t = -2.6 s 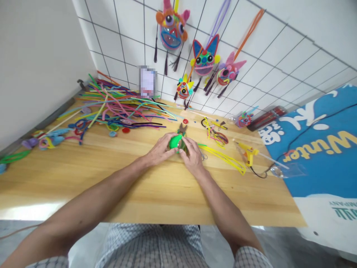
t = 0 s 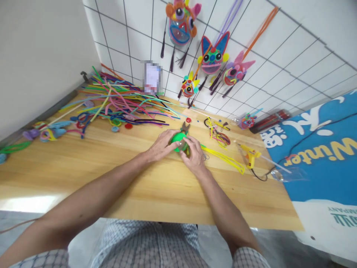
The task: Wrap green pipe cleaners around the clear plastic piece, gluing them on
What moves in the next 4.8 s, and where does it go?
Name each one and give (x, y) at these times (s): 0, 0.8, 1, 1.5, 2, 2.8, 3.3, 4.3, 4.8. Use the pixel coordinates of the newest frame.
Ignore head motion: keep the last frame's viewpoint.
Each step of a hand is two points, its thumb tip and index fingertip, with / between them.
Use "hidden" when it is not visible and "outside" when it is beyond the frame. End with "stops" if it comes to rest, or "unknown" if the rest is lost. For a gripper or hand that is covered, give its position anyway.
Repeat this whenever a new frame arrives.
right hand: (182, 151)/(182, 137) (182, 151)/(183, 137) (181, 151)/(183, 137) (181, 150)/(183, 137) (180, 150)/(182, 137) (181, 149)/(183, 136) (181, 149)/(183, 136) (226, 144)/(223, 151) (245, 157)/(250, 157)

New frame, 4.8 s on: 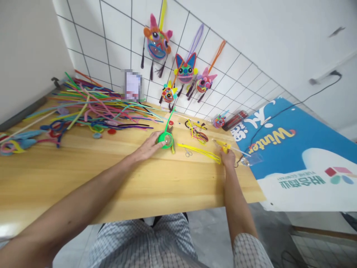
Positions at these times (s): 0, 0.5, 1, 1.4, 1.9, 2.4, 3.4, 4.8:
yellow hot glue gun: (225, 147) (203, 134) (186, 138) (188, 138) (185, 139) (185, 140) (187, 139) (183, 141)
right hand: (221, 150)/(224, 150) (195, 137)/(201, 139) (182, 142)/(186, 145) (182, 142)/(186, 146) (181, 143)/(184, 148) (180, 143)/(183, 147) (183, 142)/(185, 147) (181, 145)/(183, 148)

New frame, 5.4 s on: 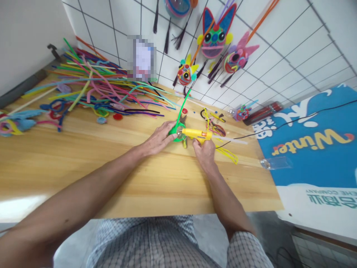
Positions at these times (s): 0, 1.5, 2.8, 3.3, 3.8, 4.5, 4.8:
yellow hot glue gun: (197, 135) (198, 135) hidden (242, 141) stops

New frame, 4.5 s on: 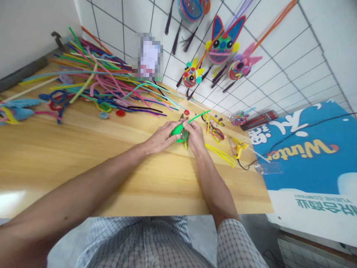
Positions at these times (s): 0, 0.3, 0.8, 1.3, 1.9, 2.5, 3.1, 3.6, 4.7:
right hand: (182, 121)/(183, 123) (184, 121)/(183, 124) (184, 123)/(185, 125) (184, 124)/(185, 126) (184, 125)/(185, 122) (189, 129)/(187, 124) (181, 140)/(183, 126) stops

